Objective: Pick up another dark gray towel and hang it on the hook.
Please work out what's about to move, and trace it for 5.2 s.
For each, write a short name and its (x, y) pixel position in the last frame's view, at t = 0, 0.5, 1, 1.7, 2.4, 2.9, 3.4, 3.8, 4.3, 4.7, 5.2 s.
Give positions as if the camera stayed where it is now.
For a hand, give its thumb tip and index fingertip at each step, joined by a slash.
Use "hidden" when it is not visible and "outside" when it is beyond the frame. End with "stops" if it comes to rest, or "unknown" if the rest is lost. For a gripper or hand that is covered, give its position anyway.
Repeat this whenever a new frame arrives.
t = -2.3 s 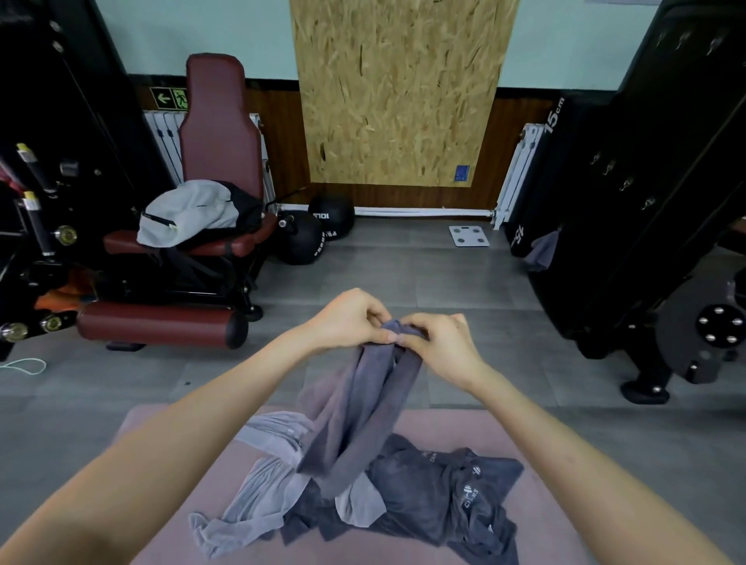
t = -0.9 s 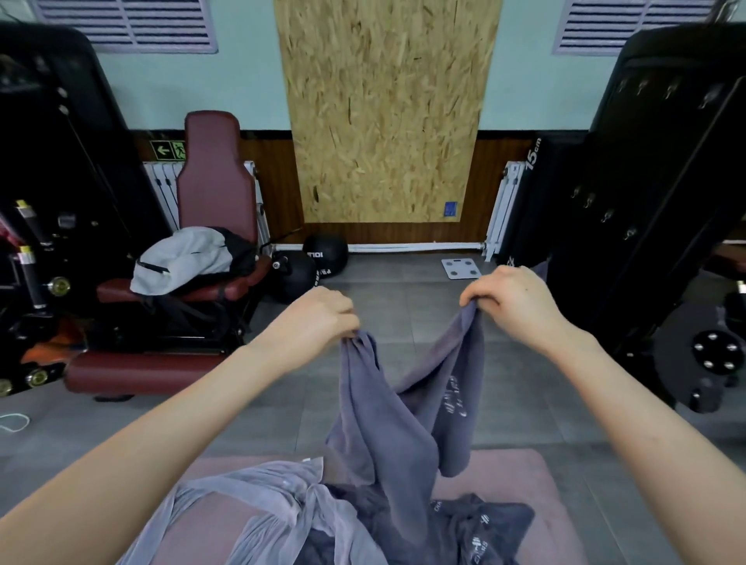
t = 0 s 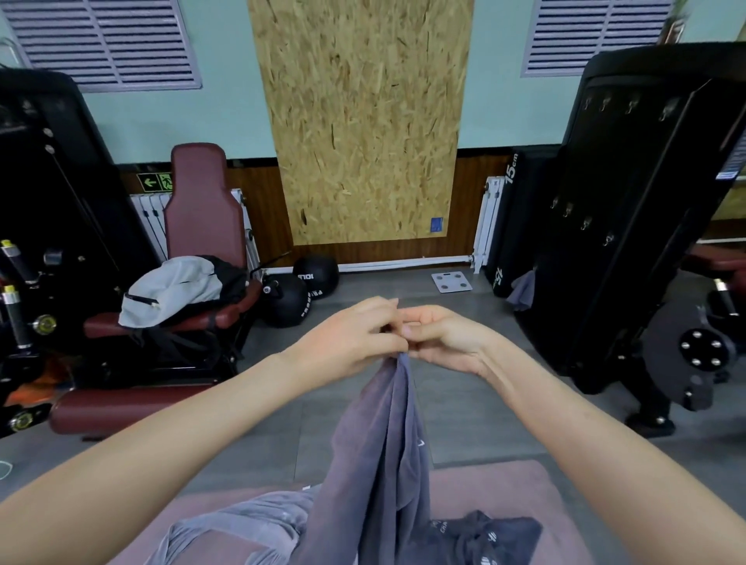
dark gray towel: (375, 466) (407, 438) (355, 447) (413, 437) (379, 434) (403, 458) (384, 525) (366, 498) (367, 523) (378, 521) (384, 520)
left hand: (397, 337)/(407, 339) (386, 334)/(380, 336) (380, 323)/(376, 332) (387, 357)/(379, 366) (333, 354)/(329, 362) (292, 415)/(279, 420) (283, 422)/(273, 444) (288, 466)/(286, 465) (317, 462)/(313, 465) (359, 457)/(361, 453) (401, 443)/(397, 454)
right hand: (392, 336)/(371, 327) (391, 349)/(398, 346) (382, 364)/(380, 361) (414, 356)/(404, 352) (460, 433)/(464, 424) (487, 337)/(505, 373) (434, 408)/(449, 414) (428, 426)/(431, 436) (404, 451)/(409, 469) (402, 451)/(398, 463) (408, 486)/(383, 452)

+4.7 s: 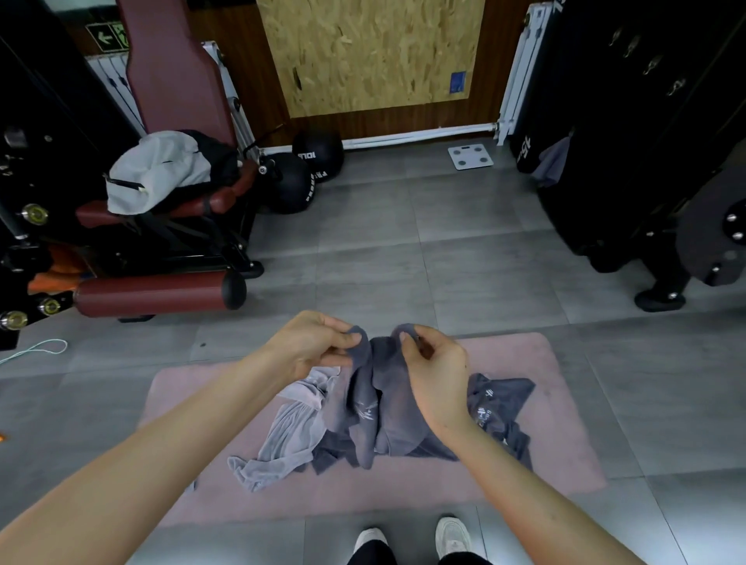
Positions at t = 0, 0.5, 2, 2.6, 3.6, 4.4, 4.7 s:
dark gray towel: (380, 396) (385, 397) (331, 298) (360, 317) (400, 344) (413, 357) (411, 344)
left hand: (359, 340)/(362, 336) (404, 326)/(399, 337) (217, 118)/(239, 109) (205, 214)/(222, 208) (234, 274)/(252, 271) (285, 286)/(286, 297) (305, 273)/(287, 294)
right hand: (406, 333)/(401, 345) (410, 368)/(384, 335) (494, 366)/(490, 372) (522, 319)/(536, 320) (563, 313)/(565, 302) (565, 285)/(568, 290) (541, 292)/(541, 296)

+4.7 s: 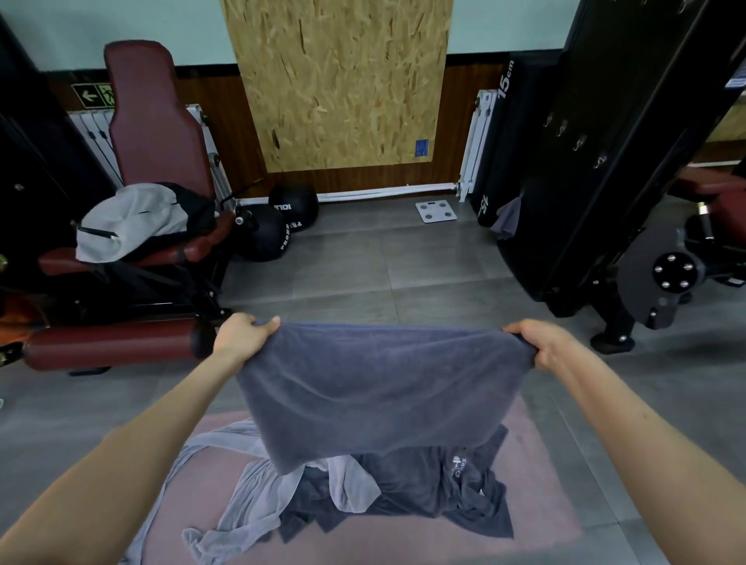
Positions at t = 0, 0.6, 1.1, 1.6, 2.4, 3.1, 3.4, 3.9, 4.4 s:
dark gray towel: (382, 388) (379, 389) (372, 403) (354, 395) (325, 385) (360, 344) (349, 347) (394, 367) (432, 378)
left hand: (281, 321)/(262, 342) (298, 353)/(286, 373) (362, 371)/(363, 380) (358, 367)/(348, 369) (266, 365)/(277, 352) (281, 278)/(269, 285) (287, 206)/(276, 213) (280, 314)/(282, 306) (320, 326)/(325, 298)
right hand: (498, 337)/(498, 340) (473, 349)/(471, 346) (371, 372)/(382, 376) (365, 396)/(344, 377) (387, 338)/(392, 329) (422, 237)/(426, 242) (422, 367)/(413, 348) (427, 339)/(426, 325) (435, 311)/(428, 292)

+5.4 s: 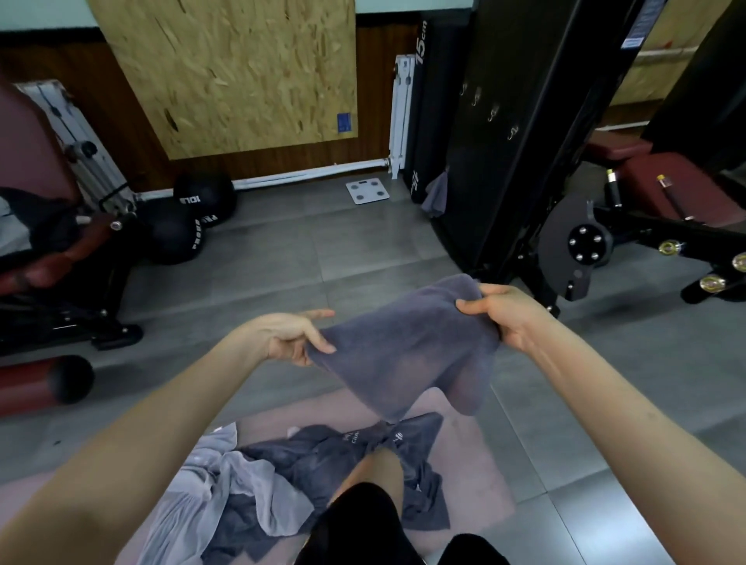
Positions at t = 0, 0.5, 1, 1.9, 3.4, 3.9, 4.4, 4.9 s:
dark gray towel: (414, 347) (406, 251) (381, 153) (412, 94) (445, 101) (444, 106) (436, 107) (446, 98)
left hand: (331, 358)/(342, 318) (355, 212)/(348, 202) (354, 143)/(361, 142) (392, 96)/(390, 100) (461, 95)/(455, 96) (461, 97)/(455, 100) (462, 92)/(460, 102) (459, 87)/(454, 94)
right hand: (452, 309)/(448, 296) (446, 208)/(437, 202) (413, 136)/(412, 135) (435, 82)/(436, 78) (461, 100)/(462, 97) (463, 100)/(461, 102) (461, 102)/(462, 108) (459, 94)/(459, 99)

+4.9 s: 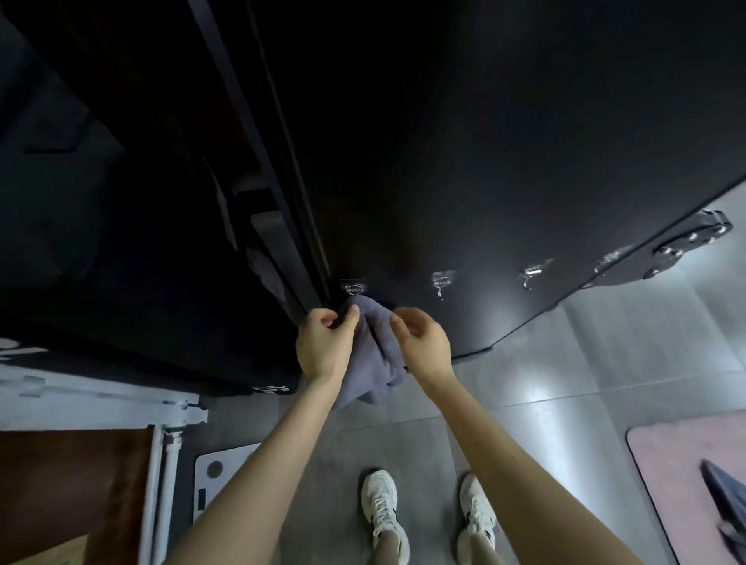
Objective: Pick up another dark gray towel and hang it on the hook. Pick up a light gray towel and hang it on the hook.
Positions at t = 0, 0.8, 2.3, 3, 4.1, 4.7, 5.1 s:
left hand: (353, 302)/(341, 317) outside outside unknown
right hand: (393, 316)/(389, 315) outside outside outside outside outside outside

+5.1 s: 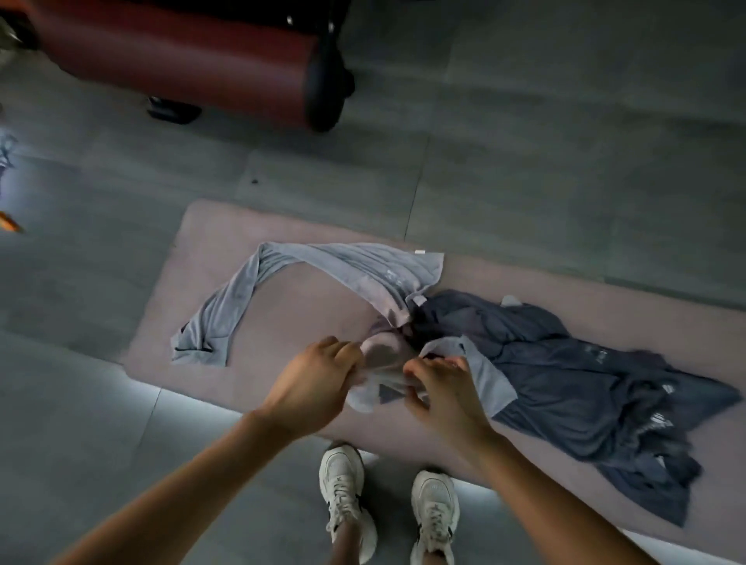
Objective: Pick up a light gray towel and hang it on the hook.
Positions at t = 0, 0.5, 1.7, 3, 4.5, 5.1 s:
light gray towel: (402, 367) (419, 424) hidden hidden hidden hidden
right hand: (407, 393)/(407, 385) (622, 557)/(641, 516) unknown

